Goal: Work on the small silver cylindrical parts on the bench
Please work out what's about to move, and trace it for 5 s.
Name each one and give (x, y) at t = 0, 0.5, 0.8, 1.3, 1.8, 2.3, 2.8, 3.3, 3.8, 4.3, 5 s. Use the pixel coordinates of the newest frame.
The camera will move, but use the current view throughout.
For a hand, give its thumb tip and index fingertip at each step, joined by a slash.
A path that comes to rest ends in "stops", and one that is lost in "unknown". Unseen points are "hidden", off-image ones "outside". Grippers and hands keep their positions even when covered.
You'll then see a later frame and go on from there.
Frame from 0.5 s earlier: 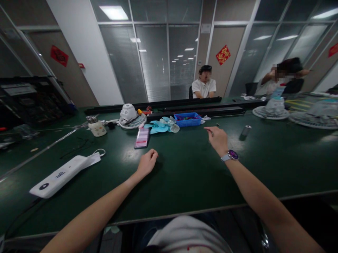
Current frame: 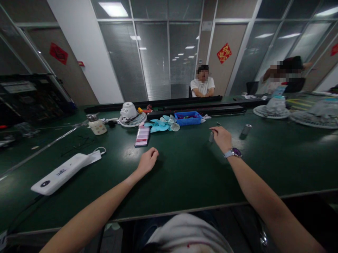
small silver metal cylinder: (211, 137) (211, 137) (213, 136) (169, 156) (171, 157) (170, 156) (218, 134) (218, 136) stops
left hand: (156, 152)/(158, 156) (156, 152)/(158, 156) (157, 152)/(160, 154) (169, 155)/(171, 150) (170, 153)/(171, 151) (163, 157)/(164, 156) (160, 151)/(161, 151) stops
right hand: (214, 130)/(210, 129) (210, 134)/(213, 128) (207, 139)/(210, 136) (167, 163)/(166, 154) (168, 164)/(168, 154) (168, 165)/(168, 155) (212, 134)/(216, 131) (202, 135)/(208, 126) (167, 162)/(163, 161) (210, 130)/(210, 127) (221, 130)/(220, 129)

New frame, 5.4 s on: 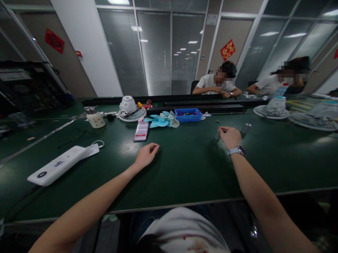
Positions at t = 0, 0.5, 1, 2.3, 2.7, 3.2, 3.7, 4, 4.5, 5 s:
small silver metal cylinder: (217, 135) (217, 135) (217, 135) (169, 152) (170, 150) (216, 133) stops
left hand: (158, 147)/(159, 147) (158, 147)/(159, 147) (158, 147)/(160, 147) (168, 147)/(169, 147) (161, 150)/(162, 150) (157, 146)/(159, 145) (154, 144)/(156, 143) (154, 145)/(156, 145) stops
right hand: (220, 129)/(220, 128) (220, 129)/(221, 128) (215, 131)/(220, 127) (167, 159)/(166, 149) (169, 156)/(169, 146) (210, 134)/(215, 131) (173, 151)/(171, 141) (161, 163)/(157, 152) (168, 152)/(164, 148) (214, 127)/(213, 124)

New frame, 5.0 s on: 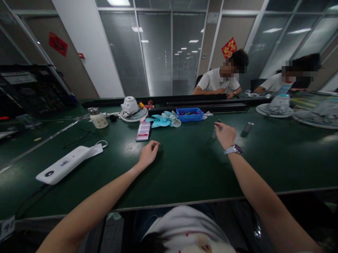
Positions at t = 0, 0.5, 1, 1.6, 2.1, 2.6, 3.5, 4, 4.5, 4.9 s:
small silver metal cylinder: (215, 133) (215, 133) (215, 133) (215, 131) (171, 151) (170, 151) (218, 132) stops
tiny dark metal insert: hidden hidden hidden hidden hidden (165, 141) (165, 152) (163, 150) hidden hidden
left hand: (158, 145)/(159, 145) (158, 145)/(160, 145) (158, 145)/(160, 145) (159, 146)/(161, 146) (169, 151)/(170, 146) (164, 143)/(165, 141) (164, 152)/(162, 145) (159, 144)/(159, 143) stops
right hand: (216, 126)/(215, 124) (219, 128)/(218, 127) (217, 128)/(217, 129) (209, 133)/(213, 126) (168, 156)/(168, 140) (168, 158)/(168, 142) (213, 132)/(218, 128) (180, 145)/(179, 135) (182, 144)/(174, 142) (224, 127)/(221, 122)

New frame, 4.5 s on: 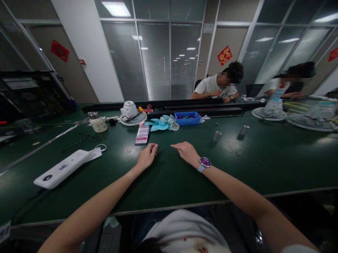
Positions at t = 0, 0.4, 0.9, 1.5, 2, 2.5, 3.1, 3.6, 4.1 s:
small silver metal cylinder: (217, 136) (217, 136) (217, 136) (216, 134) (188, 130) (177, 138) (175, 135) (175, 135) hidden
left hand: (157, 146)/(157, 146) (158, 146)/(157, 146) (157, 146)/(157, 147) (163, 145)/(163, 148) (169, 135)/(170, 139) (171, 136)/(172, 133) (173, 134)/(176, 133) (177, 132)/(178, 134) (170, 138)/(171, 138)
right hand: (180, 147)/(172, 145) (221, 130)/(218, 126) (220, 130)/(216, 128) (214, 137)/(217, 132) (188, 135)/(187, 131) (176, 144)/(174, 138) (174, 142)/(174, 139) (175, 142)/(175, 140) unknown

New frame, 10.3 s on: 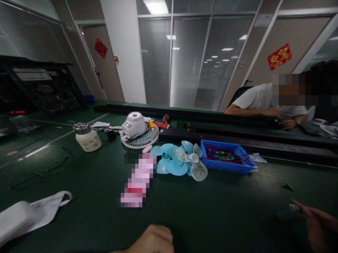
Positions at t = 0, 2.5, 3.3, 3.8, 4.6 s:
small silver metal cylinder: (289, 213) (198, 230) (199, 230) (213, 222) (278, 215)
tiny dark metal insert: hidden hidden (184, 222) (182, 224) (177, 226)

